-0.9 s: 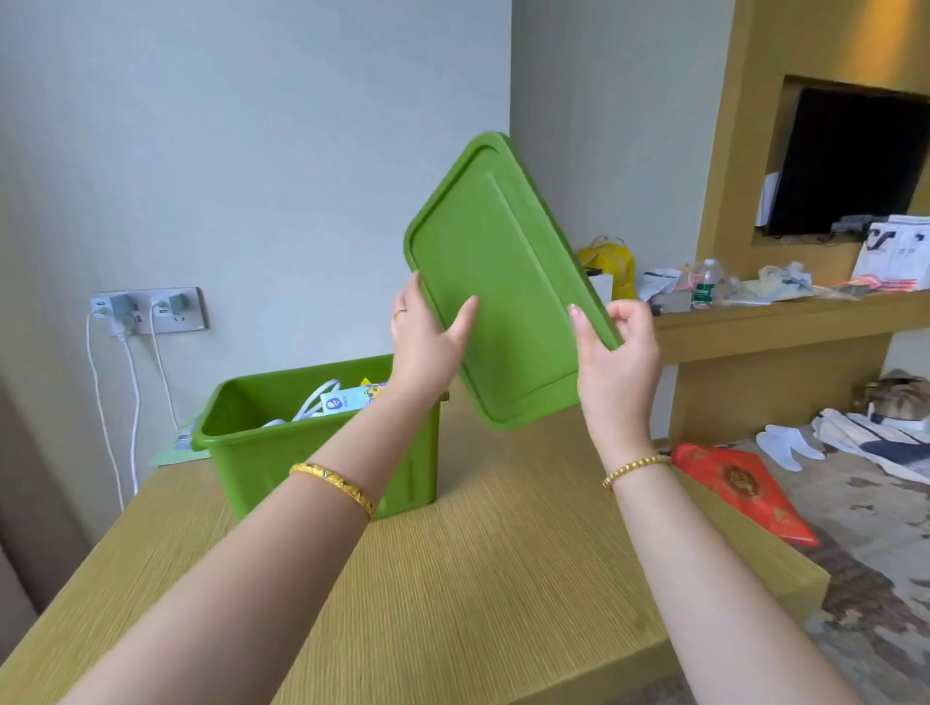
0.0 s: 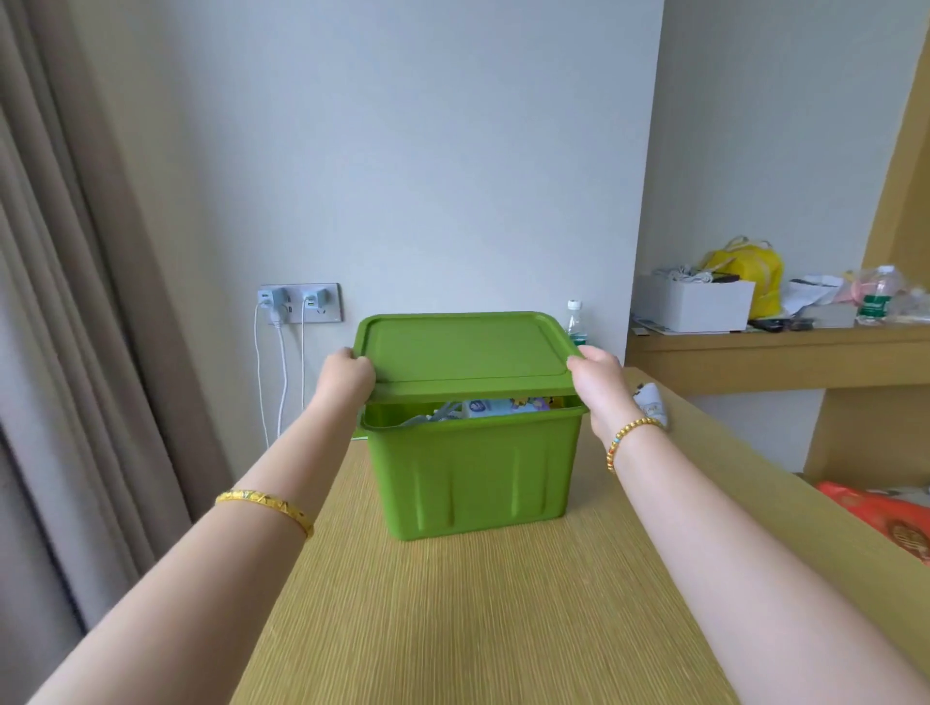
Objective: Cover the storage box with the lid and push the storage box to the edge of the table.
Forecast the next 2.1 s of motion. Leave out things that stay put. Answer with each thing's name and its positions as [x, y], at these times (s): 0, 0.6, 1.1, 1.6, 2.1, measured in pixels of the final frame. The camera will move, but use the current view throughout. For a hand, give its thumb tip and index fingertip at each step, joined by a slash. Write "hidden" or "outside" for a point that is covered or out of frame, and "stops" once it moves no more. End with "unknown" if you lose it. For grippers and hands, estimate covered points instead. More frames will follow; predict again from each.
green plastic lid: [466, 353] [467, 388] [466, 390] [413, 321] [401, 333]
green plastic storage box: [475, 465] [475, 465] [472, 467] [400, 368] [396, 368]
left hand: [354, 371]/[372, 364] [354, 408]/[351, 375] [369, 414]/[349, 411] [328, 334]/[313, 334] [337, 350]/[332, 348]
right hand: [574, 369]/[559, 372] [575, 399]/[575, 391] [559, 392]/[551, 393] [485, 332]/[487, 331] [458, 335]/[461, 338]

